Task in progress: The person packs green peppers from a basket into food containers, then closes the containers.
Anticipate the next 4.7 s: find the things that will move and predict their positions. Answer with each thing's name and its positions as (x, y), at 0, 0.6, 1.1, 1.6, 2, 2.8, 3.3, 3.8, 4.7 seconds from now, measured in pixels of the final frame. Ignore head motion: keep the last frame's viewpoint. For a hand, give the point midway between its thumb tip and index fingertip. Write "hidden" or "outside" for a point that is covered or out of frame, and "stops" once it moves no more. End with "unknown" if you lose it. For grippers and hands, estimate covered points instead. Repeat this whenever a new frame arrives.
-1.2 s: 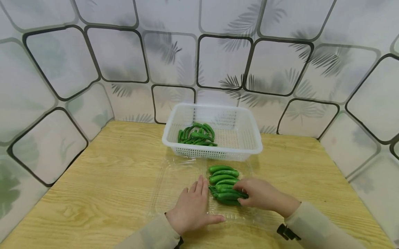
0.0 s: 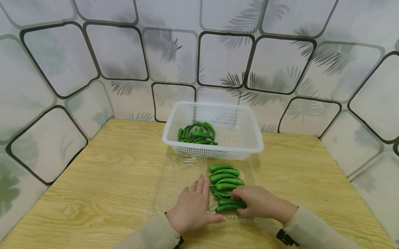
left hand: (216, 196) (216, 196) (216, 196) (218, 197) (214, 179) (199, 138) (197, 134) (197, 137) (195, 137)
right hand: (234, 207) (234, 209) (235, 169) (238, 154) (241, 156) (239, 161) stops

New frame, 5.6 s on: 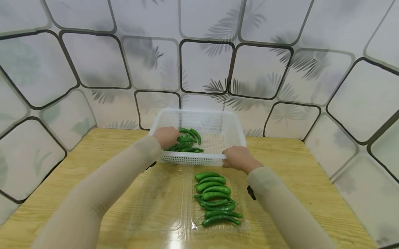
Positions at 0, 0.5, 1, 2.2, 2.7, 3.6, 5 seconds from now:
handful of green peppers: (183, 145) (181, 145) (187, 144) (186, 145) (190, 152) (206, 181) (218, 220)
left hand: (177, 144) (175, 145) (178, 150) (178, 148) (182, 157) (195, 184) (208, 221)

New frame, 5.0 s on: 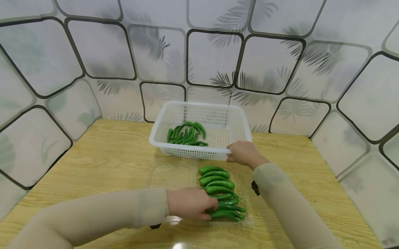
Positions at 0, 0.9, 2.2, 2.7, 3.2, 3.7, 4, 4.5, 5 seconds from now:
left hand: (212, 215) (207, 219) (197, 165) (187, 145) (181, 136) (187, 139) (190, 141) (190, 143) (185, 142)

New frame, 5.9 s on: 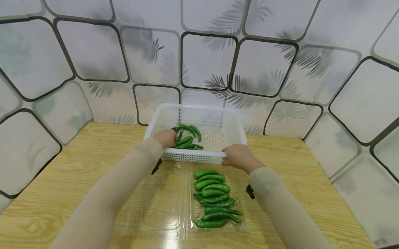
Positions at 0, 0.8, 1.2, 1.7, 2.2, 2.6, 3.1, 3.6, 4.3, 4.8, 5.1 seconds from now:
pair of slender green peppers: (184, 142) (185, 142) (184, 142) (182, 140) (184, 138) (187, 138) (190, 140) (195, 143) (200, 145) (205, 154) (206, 159)
left hand: (175, 145) (176, 146) (176, 145) (173, 144) (174, 142) (176, 143) (177, 146) (184, 148) (186, 153) (190, 159) (192, 163)

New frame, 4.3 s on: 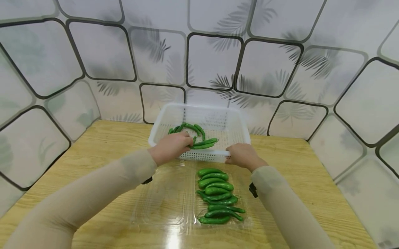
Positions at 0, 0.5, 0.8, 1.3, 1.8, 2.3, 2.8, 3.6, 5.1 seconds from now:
pair of slender green peppers: (204, 144) (209, 153) (210, 158) (213, 165) (219, 170) (220, 170) (220, 170) (220, 169) (215, 169)
left hand: (190, 151) (194, 157) (196, 161) (201, 169) (206, 169) (207, 169) (206, 169) (209, 167) (202, 145)

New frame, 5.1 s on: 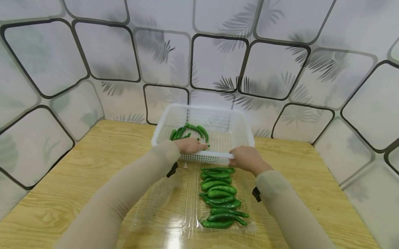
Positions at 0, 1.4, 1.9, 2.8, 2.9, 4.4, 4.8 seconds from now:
curved dark green peppers: hidden (196, 147) (192, 139) (190, 144) (190, 144) (196, 140) (199, 140)
left hand: (205, 147) (192, 147) (190, 137) (183, 140) (184, 140) (191, 138) (193, 140)

